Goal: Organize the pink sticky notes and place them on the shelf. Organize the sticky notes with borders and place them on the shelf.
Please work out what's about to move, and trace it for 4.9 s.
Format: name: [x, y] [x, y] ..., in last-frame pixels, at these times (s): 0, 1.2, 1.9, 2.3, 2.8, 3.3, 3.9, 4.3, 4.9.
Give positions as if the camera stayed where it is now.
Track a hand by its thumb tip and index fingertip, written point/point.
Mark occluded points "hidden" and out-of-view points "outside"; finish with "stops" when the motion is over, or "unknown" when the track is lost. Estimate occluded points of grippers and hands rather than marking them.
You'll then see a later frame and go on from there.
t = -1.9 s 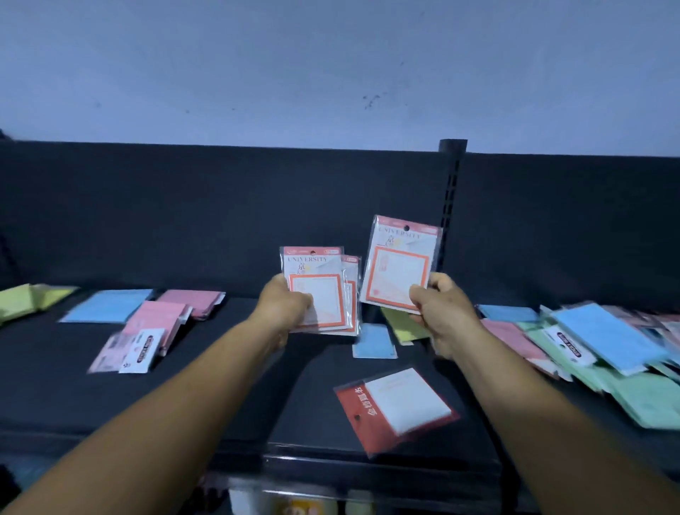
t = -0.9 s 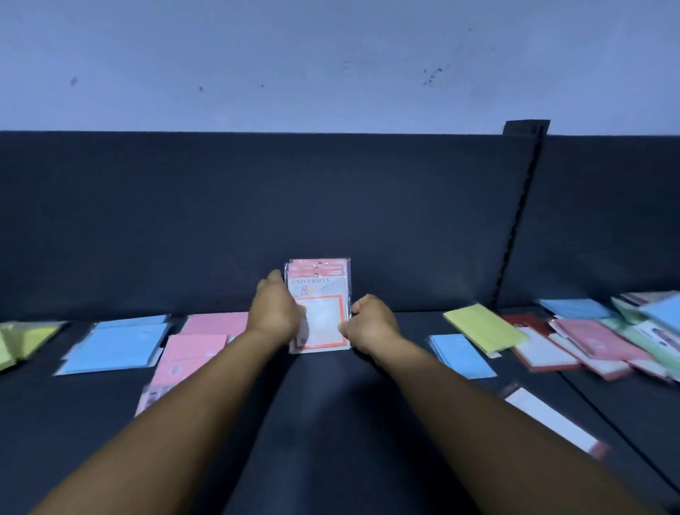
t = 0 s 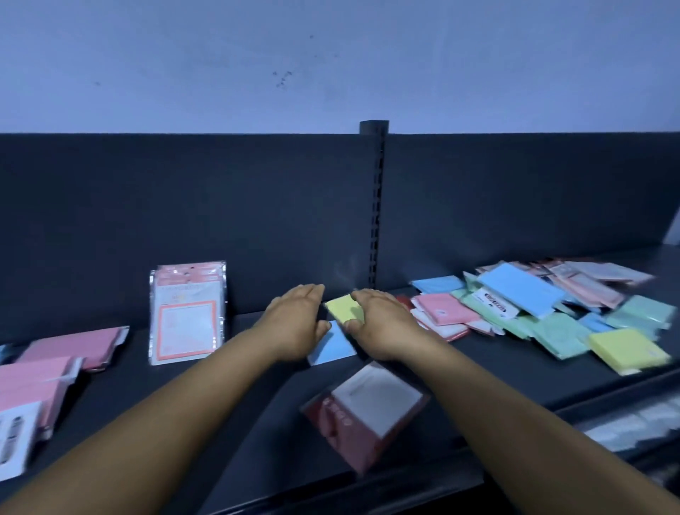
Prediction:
stack of red bordered note packs: [438, 324] [438, 324] [407, 324] [399, 324] [399, 329] [411, 300] [331, 285] [337, 290] [292, 276]
red bordered note pack: hidden [484, 313] [484, 313] [484, 313] hidden hidden [400, 319] [415, 300] [344, 269]
pink sticky note pack: [445, 308] [431, 347] [430, 380] stops
left hand: [330, 317]/[321, 277] [442, 365]/[413, 326] [404, 336]/[394, 347] [395, 325]/[396, 324] [401, 331]/[383, 317] [409, 310]/[406, 311] [330, 296]/[321, 291] [334, 300]/[326, 287] [300, 286]/[295, 276]
right hand: [345, 315]/[352, 285] [441, 345]/[429, 323] [438, 346]/[434, 319] [413, 330]/[434, 346] [430, 328]/[413, 307] [427, 299]/[430, 290] [384, 337]/[416, 305] [427, 287]/[422, 290] [356, 271]/[353, 268]

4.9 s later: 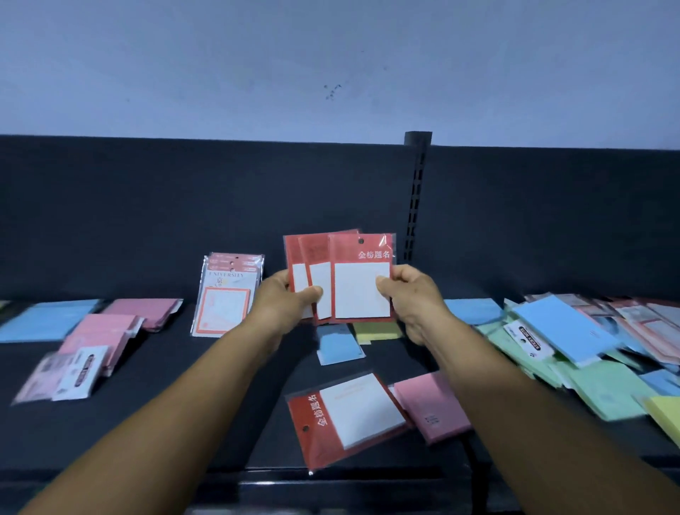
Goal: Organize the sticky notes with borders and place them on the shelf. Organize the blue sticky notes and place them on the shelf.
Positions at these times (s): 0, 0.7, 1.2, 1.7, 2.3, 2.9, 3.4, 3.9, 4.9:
red bordered note pack: [361, 276] [326, 281] [317, 285] [319, 284] [318, 286] [316, 293] stops
large blue sticky note pack: [565, 328] [565, 328] [565, 328] [565, 328] [565, 328] [565, 328] [565, 328] [565, 328] [524, 316]
yellow sticky note pack: [377, 331] [377, 331] [377, 331] [382, 324] [428, 331] stops
small blue sticky note pack: [339, 344] [339, 344] [339, 344] [339, 344] [339, 344] [349, 351] [413, 355] stops
left hand: [320, 287]/[318, 276] [293, 289]/[289, 279] [306, 300]/[269, 261] [310, 304]/[275, 269] [302, 301]/[279, 269] [356, 330]/[327, 314] [365, 359]/[353, 343] [419, 371]/[406, 347] [487, 317]/[475, 296]
right hand: [376, 280]/[374, 277] [341, 287]/[337, 281] [338, 293]/[347, 284] [374, 337]/[387, 338] [338, 312]/[339, 291] [356, 339]/[356, 324] [347, 412]/[368, 346] [447, 403]/[444, 354] [521, 317]/[523, 295]

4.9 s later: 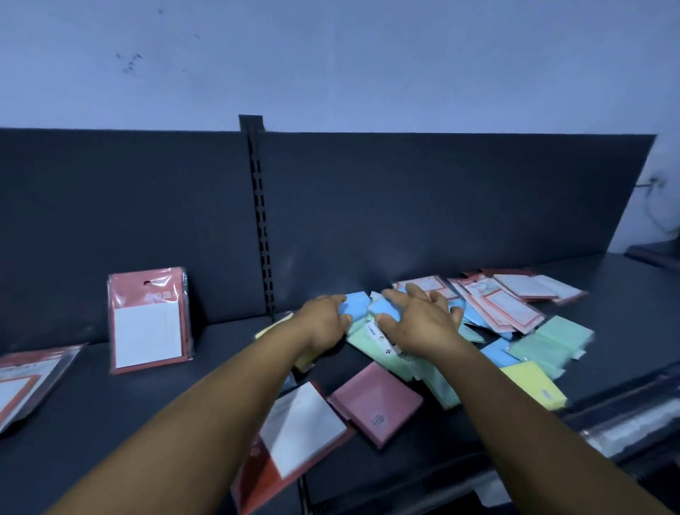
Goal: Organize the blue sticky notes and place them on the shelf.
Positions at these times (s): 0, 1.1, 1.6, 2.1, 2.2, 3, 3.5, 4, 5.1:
blue sticky note pack: [355, 306] [347, 308] [324, 281] [90, 335] outside outside outside outside outside
large blue sticky note pack: [387, 308] [379, 320] [372, 319] [153, 362] [71, 394] outside outside outside outside
left hand: [350, 316]/[342, 294] [348, 317]/[317, 314] [303, 283]/[301, 283] [74, 330]/[82, 329] outside outside outside outside [27, 471]/[65, 391]
right hand: [378, 312]/[383, 287] [383, 324]/[377, 277] [369, 284]/[351, 275] [153, 310]/[139, 302] [65, 333]/[55, 325] outside outside outside [32, 479]/[96, 405]

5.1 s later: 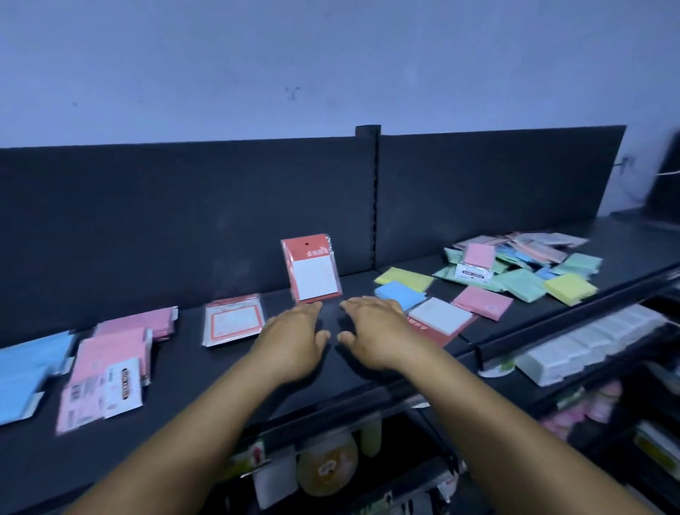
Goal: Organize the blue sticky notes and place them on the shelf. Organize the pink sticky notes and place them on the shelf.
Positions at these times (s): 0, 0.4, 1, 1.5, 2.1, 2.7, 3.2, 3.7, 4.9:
pink sticky note pack: [482, 302] [482, 302] [481, 298] [472, 269] [439, 259] [395, 257] [286, 291] [87, 360] [57, 419]
pink sticky note pack with white label: [478, 259] [478, 259] [478, 259] [478, 259] [474, 254] [431, 240] [320, 289] [147, 354] [93, 408]
left hand: [327, 327]/[319, 294] [421, 313]/[406, 287] [481, 299]/[463, 288] [465, 265]/[466, 265] [422, 260]/[429, 257] [384, 263]/[383, 257] [285, 309]/[286, 296] [106, 375]/[110, 373] [237, 345]/[226, 308]
right hand: [336, 328]/[341, 299] [424, 314]/[423, 288] [484, 310]/[490, 300] [483, 282]/[486, 254] [470, 263]/[496, 246] [439, 233]/[441, 241] [325, 277]/[342, 284] [147, 340]/[162, 352] [256, 333]/[261, 293]

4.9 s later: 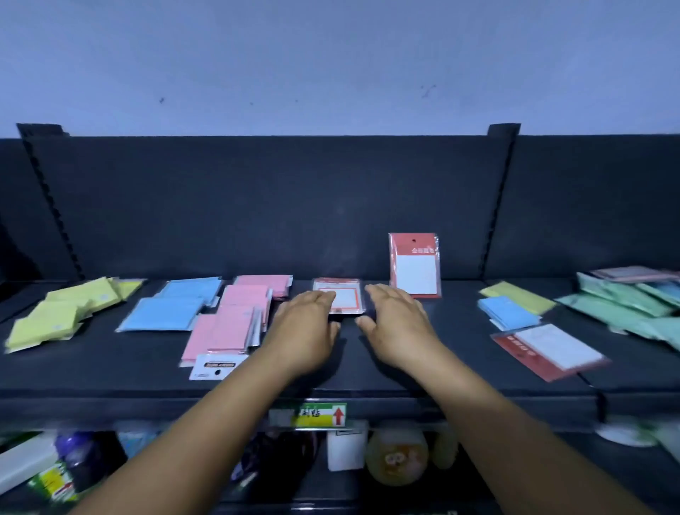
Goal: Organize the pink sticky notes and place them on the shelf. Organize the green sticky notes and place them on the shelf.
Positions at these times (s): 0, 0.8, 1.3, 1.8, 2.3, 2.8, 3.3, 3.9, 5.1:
green sticky note pack: hidden [659, 288] [659, 288] [643, 290] [647, 294] [642, 293] [625, 262] [498, 259] [456, 273]
large green sticky note pack: outside outside outside outside outside outside outside [542, 280] [480, 256]
left hand: [338, 317]/[334, 283] [537, 313]/[519, 281] [621, 311]/[602, 283] [636, 293]/[599, 287] [636, 297]/[609, 282] [620, 289]/[613, 286] [601, 267]/[599, 265] [478, 257]/[479, 247] [455, 263]/[434, 252]
right hand: [357, 311]/[365, 277] [543, 308]/[540, 282] [632, 310]/[652, 275] [664, 312]/[648, 297] [657, 328]/[656, 303] [669, 344]/outside outside [559, 253]/[543, 252] [466, 275]/[475, 254]

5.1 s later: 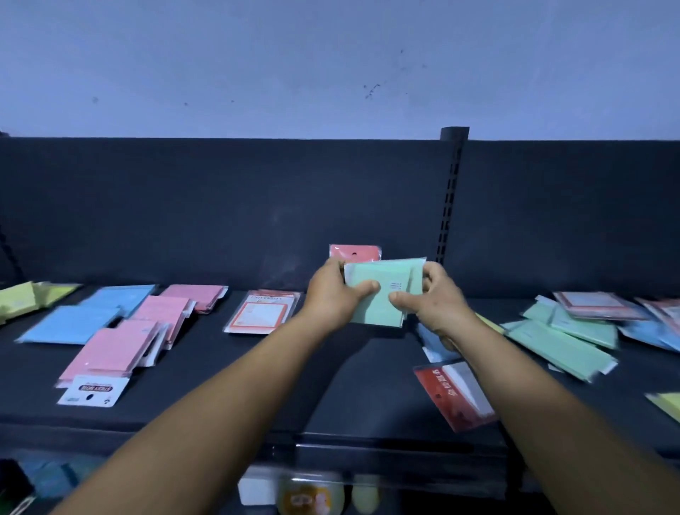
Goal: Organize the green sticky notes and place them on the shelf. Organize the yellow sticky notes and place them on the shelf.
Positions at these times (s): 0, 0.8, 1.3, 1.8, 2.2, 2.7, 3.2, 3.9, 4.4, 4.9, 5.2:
green sticky note pack: [377, 294] [420, 287] [423, 290] [430, 291] [416, 289] stops
large green sticky note pack: [408, 276] [447, 280] [443, 278] [442, 281] [430, 280] stops
yellow sticky note pack: [489, 324] [525, 354] [517, 353] [517, 353] [517, 353] [517, 353] [515, 343] [545, 339] [555, 331] [592, 347] [603, 354]
thick yellow sticky note pack: [666, 405] [666, 405] [666, 405] [666, 405] [666, 405] [666, 405] [666, 405] [666, 405] [666, 405] [632, 401] [634, 403]
small blue sticky note pack: [436, 343] [483, 364] [480, 356] [480, 356] [480, 356] hidden hidden [501, 360] [490, 368] stops
left hand: [375, 283]/[357, 269] [411, 281]/[402, 269] [414, 290]/[399, 272] [422, 288]/[408, 256] [470, 302]/[460, 261] [523, 350]/[510, 311] [543, 357]/[495, 331] [520, 316]/[530, 309] [523, 310]/[533, 306] [559, 329]/[564, 320] [571, 333]/[574, 322]
right hand: [390, 298]/[405, 273] [443, 339]/[452, 330] [439, 305]/[450, 289] [439, 299]/[453, 284] [480, 311]/[491, 285] [546, 354]/[552, 320] [556, 366]/[539, 338] [632, 383]/[609, 339] [624, 377]/[619, 358] outside/[670, 394] [657, 404]/outside

